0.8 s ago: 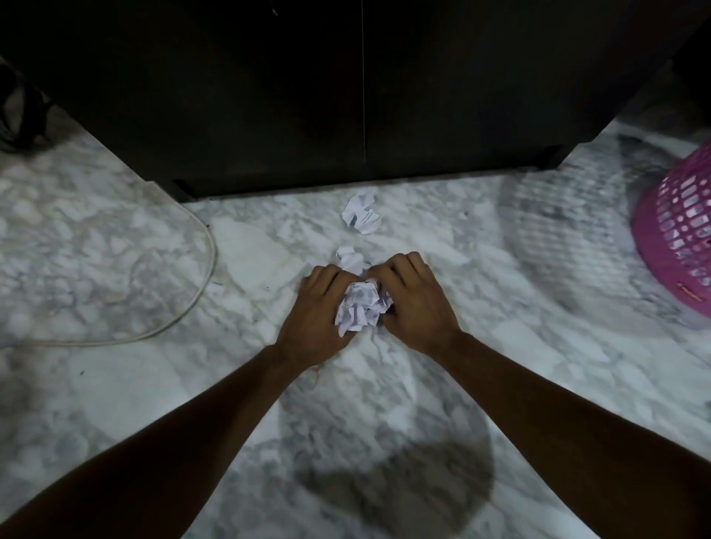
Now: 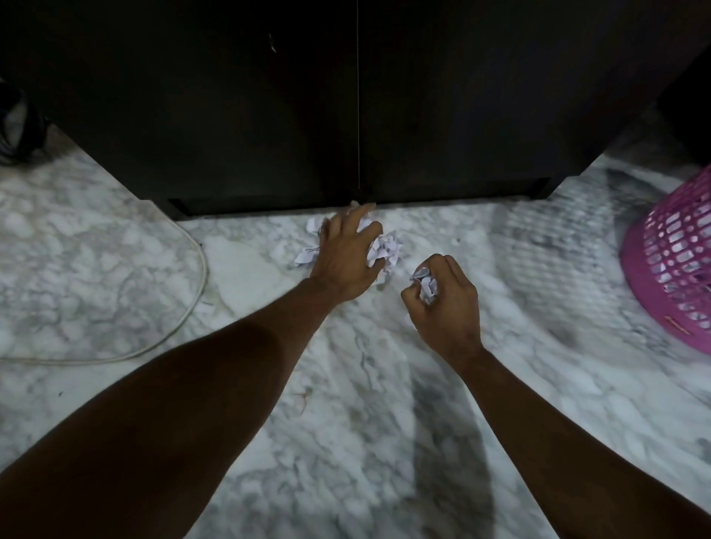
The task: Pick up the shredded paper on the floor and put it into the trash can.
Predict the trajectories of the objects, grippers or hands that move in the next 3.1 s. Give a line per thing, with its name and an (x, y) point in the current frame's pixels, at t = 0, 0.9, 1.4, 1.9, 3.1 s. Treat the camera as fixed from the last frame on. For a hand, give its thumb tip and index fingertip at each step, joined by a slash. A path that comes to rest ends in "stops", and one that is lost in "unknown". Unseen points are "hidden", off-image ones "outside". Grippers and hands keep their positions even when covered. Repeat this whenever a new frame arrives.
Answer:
large wad of crumpled white paper: (381, 250) (288, 330) (297, 321) (362, 298) (356, 293)
small wad of crumpled white paper: (425, 284) (415, 263) (410, 251) (423, 298) (478, 279)
printed paper scrap: hidden (435, 298) hidden hidden (455, 313)
left hand: (380, 262)/(375, 240) (284, 324)/(275, 334) (298, 319)/(291, 321) (352, 312)/(365, 272) (353, 304)/(349, 297)
right hand: (416, 284)/(419, 278) (296, 265)/(302, 230) (392, 242)/(411, 244) (420, 294)/(434, 299) (466, 276)/(481, 299)

